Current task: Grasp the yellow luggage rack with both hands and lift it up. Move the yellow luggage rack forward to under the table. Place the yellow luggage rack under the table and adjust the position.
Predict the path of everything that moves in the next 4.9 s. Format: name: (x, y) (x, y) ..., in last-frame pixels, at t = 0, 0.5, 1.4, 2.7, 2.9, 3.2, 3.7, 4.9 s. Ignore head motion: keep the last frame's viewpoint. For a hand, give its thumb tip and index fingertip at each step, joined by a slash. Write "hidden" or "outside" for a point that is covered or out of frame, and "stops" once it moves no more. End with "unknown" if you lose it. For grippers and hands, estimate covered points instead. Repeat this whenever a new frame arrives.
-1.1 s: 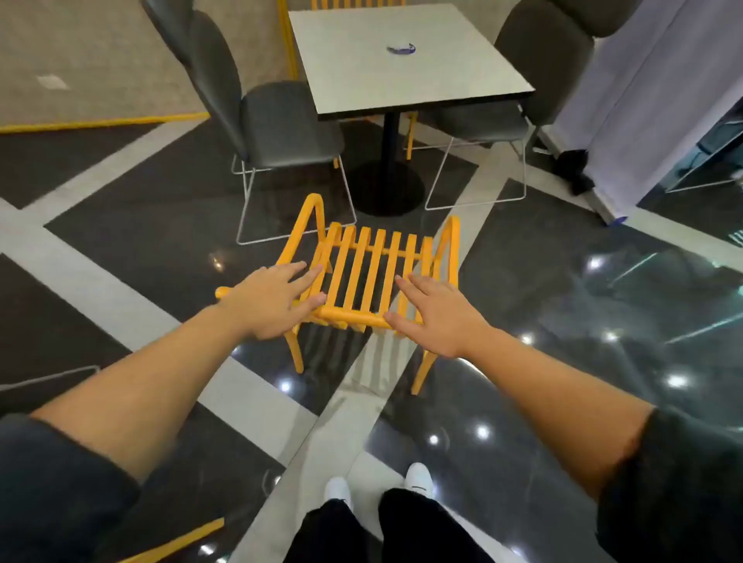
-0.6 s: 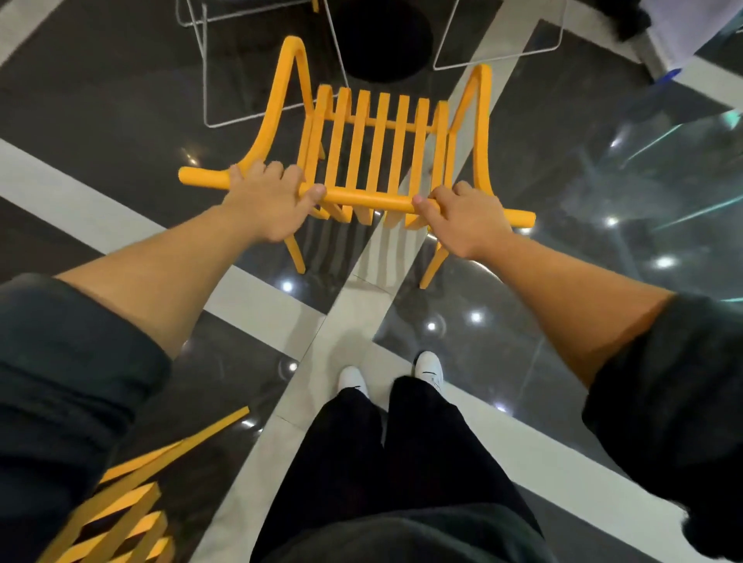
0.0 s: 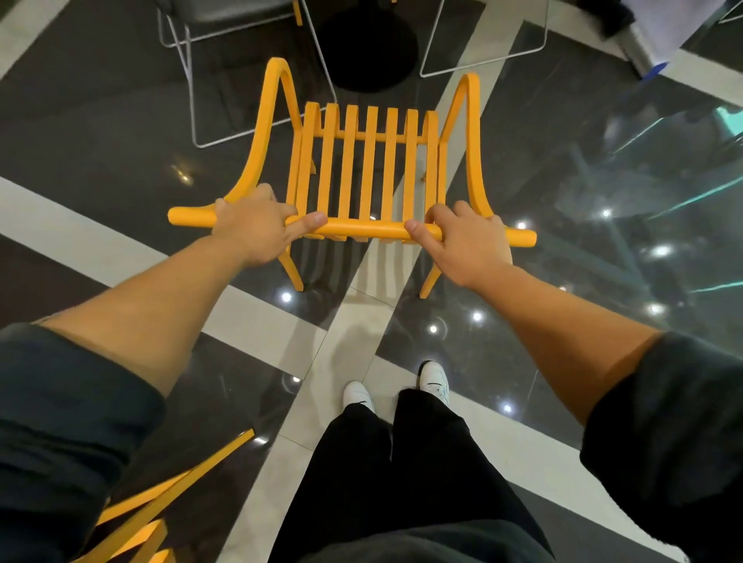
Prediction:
yellow slatted chair-like luggage rack: (363, 186) (375, 192) (443, 153) (564, 74) (568, 64) (561, 42) outside outside
left hand: (323, 212)/(287, 238) (344, 233)/(311, 256) (434, 198)/(392, 231) (547, 111)/(508, 154) (549, 94)/(516, 138) (547, 69)/(513, 114) (526, 17)/(491, 63) outside/(468, 45)
right hand: (413, 218)/(434, 229) (442, 234)/(454, 244) (525, 185)/(528, 201) (629, 88)/(625, 111) (627, 73)/(625, 99) (617, 50)/(613, 76) (592, 1)/(592, 28) outside/(569, 1)

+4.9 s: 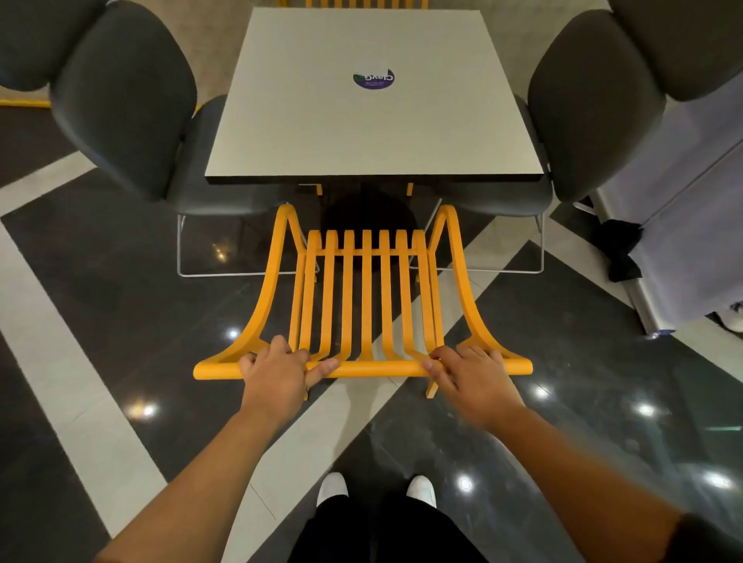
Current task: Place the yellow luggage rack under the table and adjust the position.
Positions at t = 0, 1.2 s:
yellow slatted chair-like luggage rack: (366, 304) (371, 288)
left hand: (329, 359)/(307, 375) (338, 341)/(315, 358)
right hand: (429, 359)/(431, 363) (436, 339)/(440, 351)

